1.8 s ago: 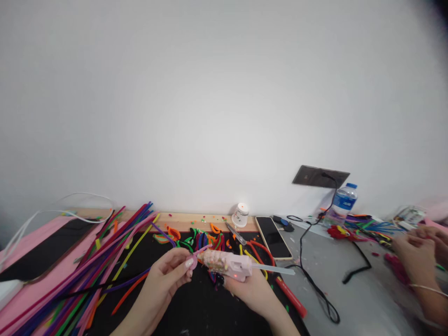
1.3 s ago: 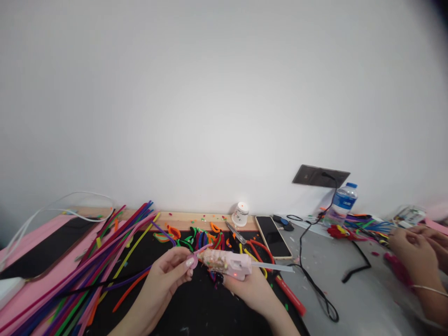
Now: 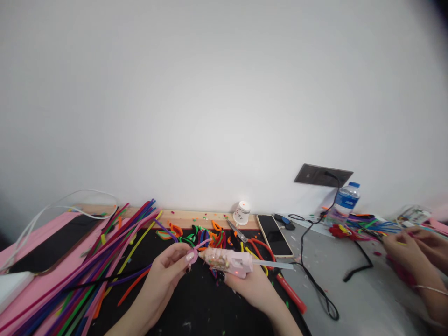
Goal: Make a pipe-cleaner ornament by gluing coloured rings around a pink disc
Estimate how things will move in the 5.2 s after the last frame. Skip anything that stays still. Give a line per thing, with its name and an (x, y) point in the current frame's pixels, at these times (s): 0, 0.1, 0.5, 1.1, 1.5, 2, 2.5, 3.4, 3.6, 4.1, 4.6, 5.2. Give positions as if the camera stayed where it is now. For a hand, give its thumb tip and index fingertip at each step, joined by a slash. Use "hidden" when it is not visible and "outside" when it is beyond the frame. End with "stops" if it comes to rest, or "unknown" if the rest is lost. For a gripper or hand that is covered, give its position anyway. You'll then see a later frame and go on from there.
right hand: (223, 275)/(209, 256) (223, 276)/(209, 256) (225, 280)/(208, 261) (224, 277)/(208, 257) (223, 275)/(209, 255) (225, 279)/(209, 258) (224, 279)/(208, 263) (226, 279)/(210, 258) (224, 276)/(209, 258) (225, 280)/(208, 265) (225, 281)/(210, 265) (226, 277)/(209, 258)

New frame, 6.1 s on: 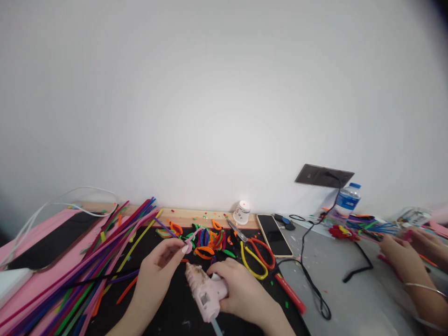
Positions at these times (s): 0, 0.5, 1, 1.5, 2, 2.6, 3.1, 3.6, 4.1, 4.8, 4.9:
pink hot glue gun: (206, 291) (202, 300) stops
pink coiled pipe-cleaner disc: (188, 246) (202, 267) (203, 272) (201, 267) (199, 263) (199, 262) (198, 262) (200, 263) stops
left hand: (190, 248)/(185, 247) (198, 268)/(197, 270) (203, 271)/(201, 269) (203, 265)/(202, 266) (200, 261)/(200, 260) (199, 261)/(201, 261) (199, 260)/(200, 259) (200, 262)/(201, 260) (201, 263)/(201, 262) stops
right hand: (214, 307)/(207, 281) (226, 265)/(221, 244) (224, 262)/(220, 269) (222, 263)/(216, 269) (217, 267)/(210, 272) (213, 270)/(206, 273) (212, 271)/(201, 271) (209, 273)/(201, 275) (208, 272)/(202, 276) (208, 272)/(205, 279) (208, 272)/(205, 280)

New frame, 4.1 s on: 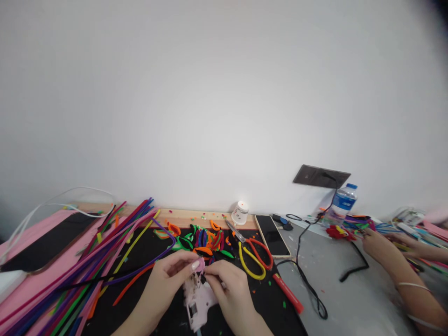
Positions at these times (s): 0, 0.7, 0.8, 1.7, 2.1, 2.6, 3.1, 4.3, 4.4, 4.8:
right hand: (207, 273)/(201, 278) (207, 273)/(204, 281) (207, 273)/(204, 281) (204, 278)/(216, 277) (204, 279)/(213, 274) (205, 279)/(213, 279) (212, 274)/(207, 285) (209, 275)/(205, 268) stops

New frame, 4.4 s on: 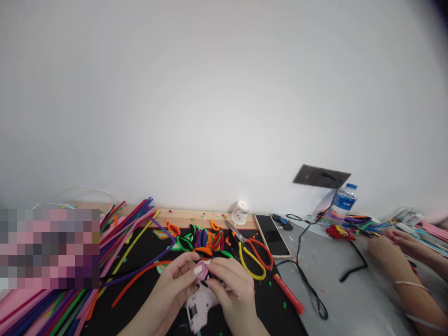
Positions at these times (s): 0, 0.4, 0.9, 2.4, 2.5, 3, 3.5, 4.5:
right hand: (209, 275)/(204, 270) (208, 276)/(205, 270) (208, 276)/(205, 272) (205, 283)/(203, 269) (204, 283)/(203, 270) (205, 281)/(203, 268) (202, 282)/(204, 268) (202, 283)/(212, 254)

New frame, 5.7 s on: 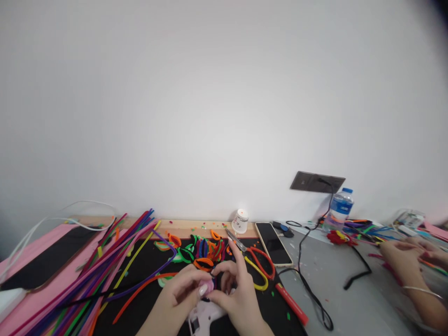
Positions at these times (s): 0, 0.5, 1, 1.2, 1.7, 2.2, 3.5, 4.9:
pink hot glue gun: (204, 315) (204, 315) (204, 315) (204, 315) (204, 315) (204, 315) (204, 315) (220, 267)
pink coiled pipe-cleaner disc: (206, 287) (206, 288) (205, 285) (204, 285) (202, 279) (201, 278) (203, 281) (182, 257)
left hand: (208, 285)/(213, 284) (210, 286)/(208, 288) (208, 284)/(211, 281) (207, 284)/(209, 281) (205, 278)/(206, 276) (204, 276)/(201, 275) (206, 278)/(206, 277) (186, 255)/(180, 253)
right hand: (204, 291)/(228, 239) (204, 290)/(225, 241) (206, 289)/(233, 235) (219, 276)/(237, 235) (232, 264)/(231, 282) (219, 282)/(212, 272) (215, 278)/(209, 285) (223, 284)/(218, 283)

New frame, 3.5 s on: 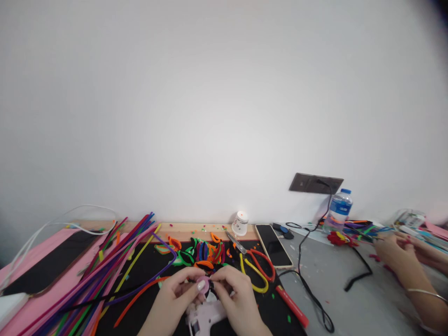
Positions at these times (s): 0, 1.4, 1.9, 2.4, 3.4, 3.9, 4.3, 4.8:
pink hot glue gun: (204, 315) (220, 270) (223, 269) (223, 268) (223, 268) (223, 267) (222, 267) (219, 272)
pink coiled pipe-cleaner disc: (203, 284) (182, 260) (188, 264) (189, 266) (190, 267) (188, 264) (188, 264) (181, 257)
left hand: (205, 280)/(205, 280) (186, 258)/(180, 256) (190, 263)/(186, 260) (190, 266)/(187, 262) (189, 266)/(186, 262) (190, 262)/(187, 260) (190, 263)/(186, 261) (184, 257)/(179, 255)
right hand: (215, 280)/(209, 288) (222, 286)/(218, 285) (214, 281)/(208, 273) (217, 278)/(212, 271) (215, 279)/(215, 274) (214, 279)/(215, 278) (214, 280)/(213, 278) (215, 289)/(206, 278)

